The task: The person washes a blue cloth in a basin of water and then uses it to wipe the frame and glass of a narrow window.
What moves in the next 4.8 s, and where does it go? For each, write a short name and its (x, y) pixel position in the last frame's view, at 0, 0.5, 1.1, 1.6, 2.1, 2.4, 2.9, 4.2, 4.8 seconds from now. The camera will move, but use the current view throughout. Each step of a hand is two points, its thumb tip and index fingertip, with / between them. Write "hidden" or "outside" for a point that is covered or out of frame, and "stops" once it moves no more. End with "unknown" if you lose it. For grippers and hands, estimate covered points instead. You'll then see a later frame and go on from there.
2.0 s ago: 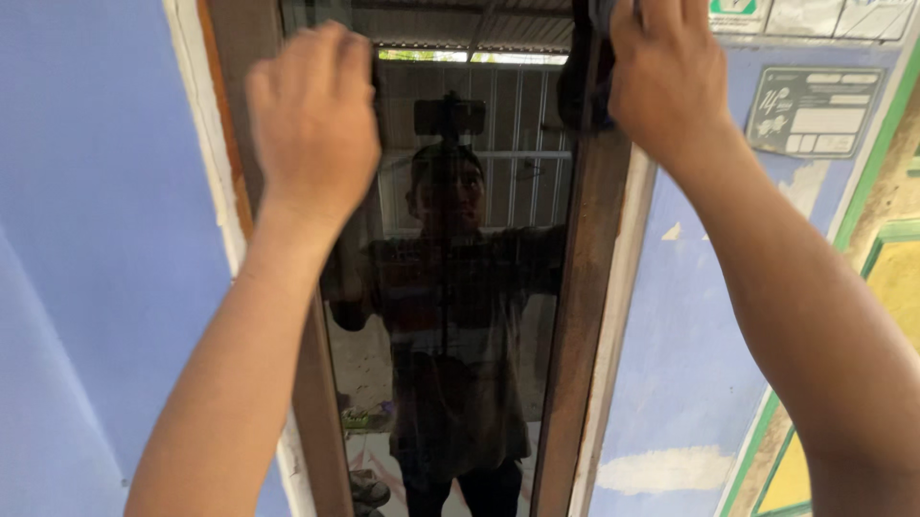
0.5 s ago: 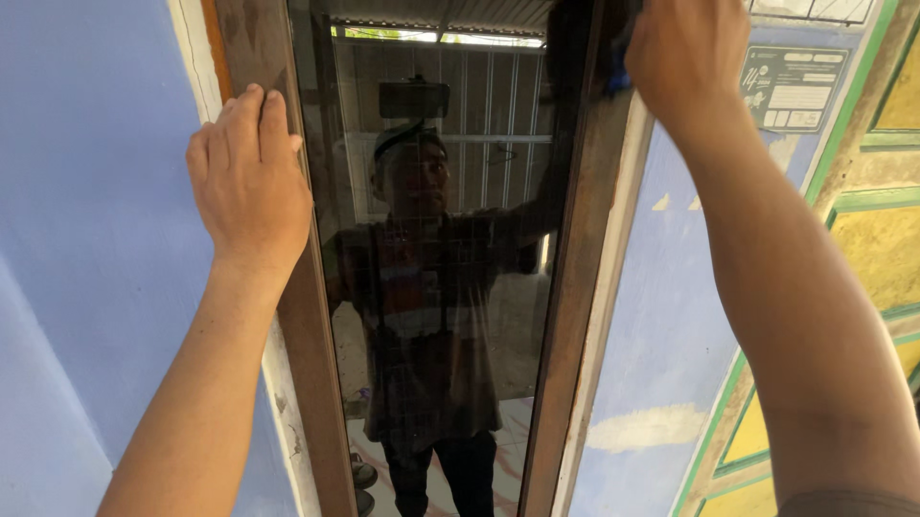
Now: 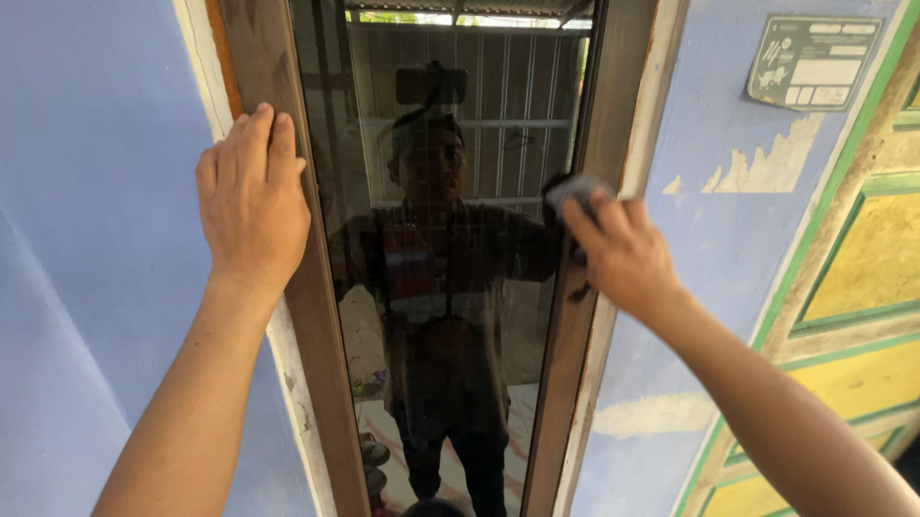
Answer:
blue and grey cloth: (579, 201) (595, 214) (597, 326) (567, 455) outside outside outside (385, 369) (358, 333)
left hand: (296, 162)/(283, 130) (321, 256)/(310, 229) (337, 328)/(328, 306) (345, 366)/(338, 347) outside/(507, 507) outside outside (336, 415)/(322, 378) (316, 330)/(294, 295)
right hand: (600, 243)/(565, 202) (617, 251)/(590, 213) (616, 348)/(601, 321) (574, 478)/(563, 454) outside/(518, 500) outside outside (414, 395)/(393, 363) (385, 350)/(352, 332)

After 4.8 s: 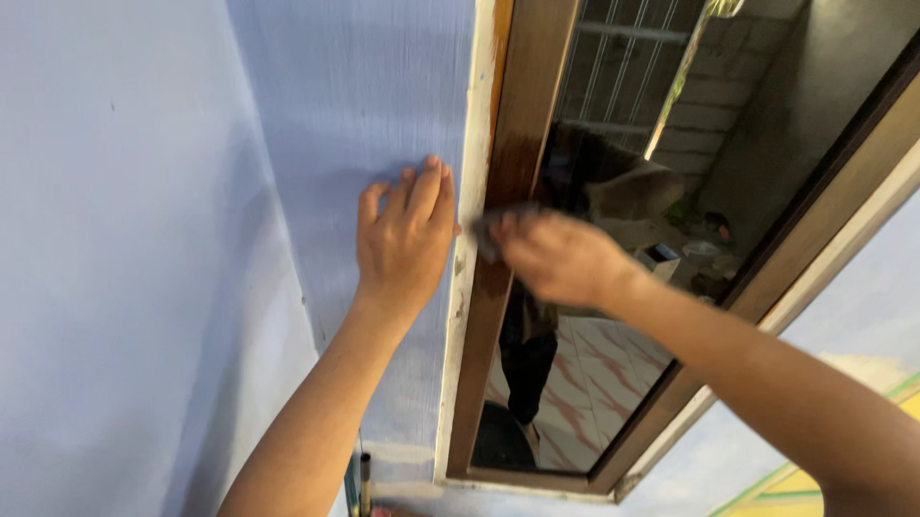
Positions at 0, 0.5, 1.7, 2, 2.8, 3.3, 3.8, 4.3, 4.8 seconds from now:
blue and grey cloth: (500, 230) (518, 52) (510, 71) outside (500, 217) (480, 304) (476, 377) (482, 304) (466, 420)
left hand: (454, 216)/(443, 169) (462, 155)/(456, 112) (470, 106)/(461, 32) (471, 109)/(461, 29) (445, 287)/(434, 234) (447, 305)/(432, 262) (442, 304)/(426, 264) (442, 302)/(425, 267) (436, 326)/(424, 295)
right hand: (526, 255)/(497, 227) (562, 78)/(532, 35) (545, 75)/(520, 42) outside (513, 255)/(496, 220) (501, 316)/(481, 288) (478, 401)/(463, 378) (503, 313)/(482, 292) (473, 446)/(463, 432)

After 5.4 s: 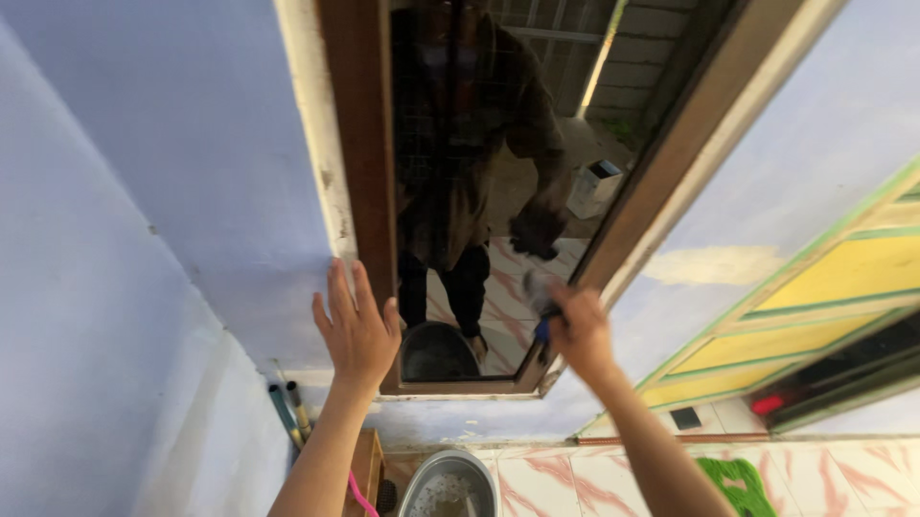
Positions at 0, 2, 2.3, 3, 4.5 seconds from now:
blue and grey cloth: (542, 299) outside (704, 128) (554, 337) (534, 361)
left hand: (389, 297)/(355, 261) (691, 153)/(705, 116) (641, 205)/(647, 177) (540, 359)/(545, 336) (524, 378)/(525, 371)
right hand: (561, 315)/(554, 288) outside (703, 153)/(704, 117) (554, 359)/(548, 349) (538, 382)/(537, 379)

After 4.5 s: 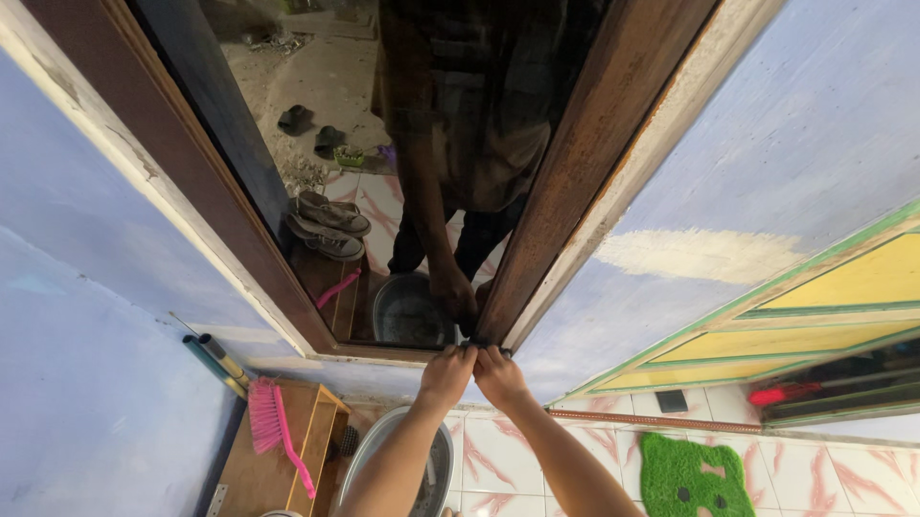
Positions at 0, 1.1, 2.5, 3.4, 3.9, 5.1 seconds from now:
blue and grey cloth: (482, 348) (431, 395) (335, 424) (356, 397) (376, 421) (470, 146)
left hand: (466, 365)/(469, 358) (379, 363)/(392, 368) (288, 378)/(293, 373) (277, 417)/(281, 370) (331, 389)/(334, 397) (148, 125)/(77, 42)
right hand: (481, 373)/(480, 369) (479, 372)/(473, 362) (449, 393)/(437, 386) (422, 421)/(435, 369) (415, 389)/(404, 381) (384, 205)/(468, 118)

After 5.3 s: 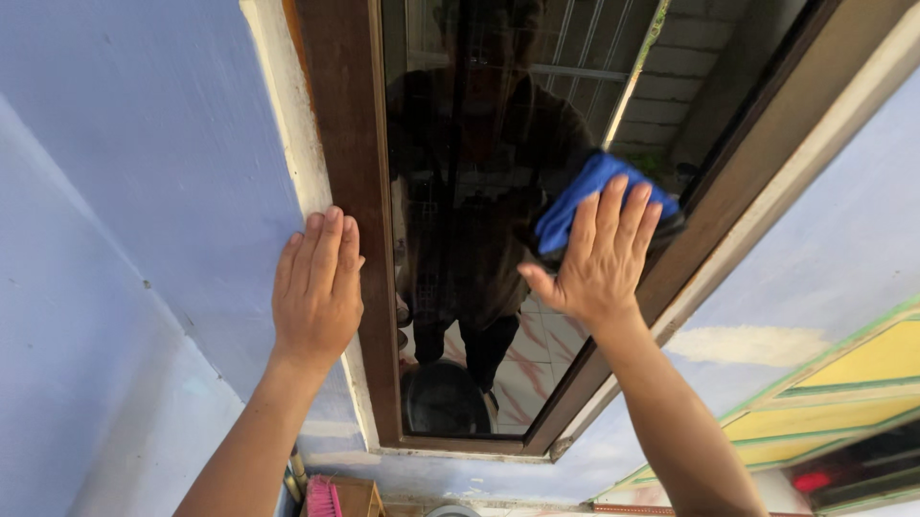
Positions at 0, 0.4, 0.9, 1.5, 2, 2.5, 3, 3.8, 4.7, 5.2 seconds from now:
blue and grey cloth: (604, 210) (443, 300) (597, 143) (439, 291) (445, 172) (559, 180) (567, 123) (669, 161) (665, 104) (451, 113)
left hand: (359, 252)/(350, 219) (368, 251)/(354, 221) (366, 247)/(349, 217) (368, 252)/(351, 218) (368, 254)/(352, 221) (366, 247)/(350, 218) (378, 249)/(349, 222) (379, 241)/(349, 221) (378, 246)/(347, 224) (381, 254)/(353, 231)
right hand: (522, 267)/(594, 192) (431, 357)/(421, 297) (497, 226)/(577, 131) (402, 356)/(412, 284) (387, 260)/(424, 158) (464, 236)/(559, 163) (471, 195)/(556, 95) (575, 174)/(696, 146) (562, 146)/(689, 75) (377, 218)/(407, 85)

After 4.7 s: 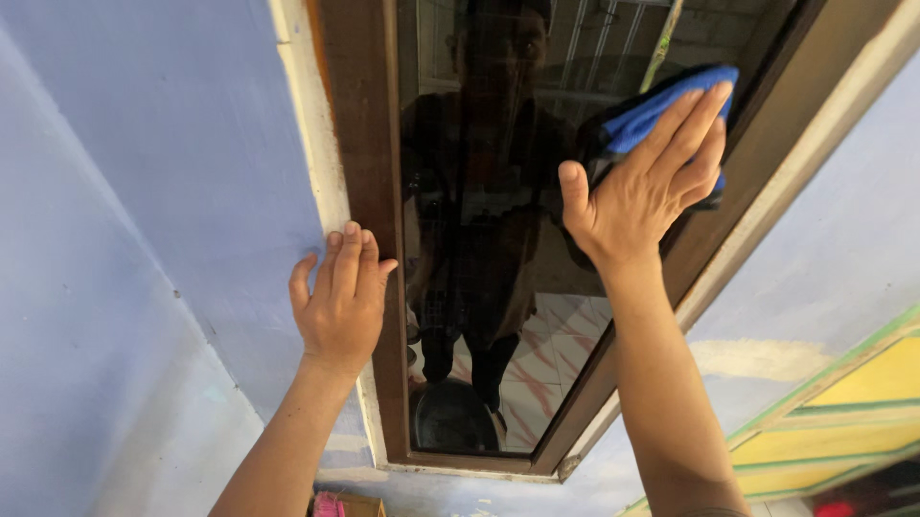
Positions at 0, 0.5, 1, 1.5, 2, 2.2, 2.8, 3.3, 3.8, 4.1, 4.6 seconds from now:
blue and grey cloth: (664, 126) (463, 134) (456, 246) (460, 359) (565, 327) (503, 371) (455, 373) (456, 369) (504, 363) (500, 395) (569, 318)
left hand: (393, 257)/(365, 236) (396, 264)/(370, 242) (393, 272)/(374, 239) (399, 321)/(394, 294) (398, 323)/(394, 298) (396, 321)/(392, 297) (399, 322)/(394, 298) (398, 322)/(393, 300) (397, 323)/(392, 299) (394, 324)/(390, 300) (390, 321)/(384, 299)
right hand: (567, 164)/(687, 99) (393, 230)/(424, 108) (406, 317)/(426, 234) (427, 399)/(431, 347) (504, 336)/(553, 311) (465, 392)/(493, 360) (423, 408)/(428, 370) (427, 405)/(428, 365) (470, 387)/(493, 359) (471, 418)/(483, 392) (514, 325)/(586, 312)

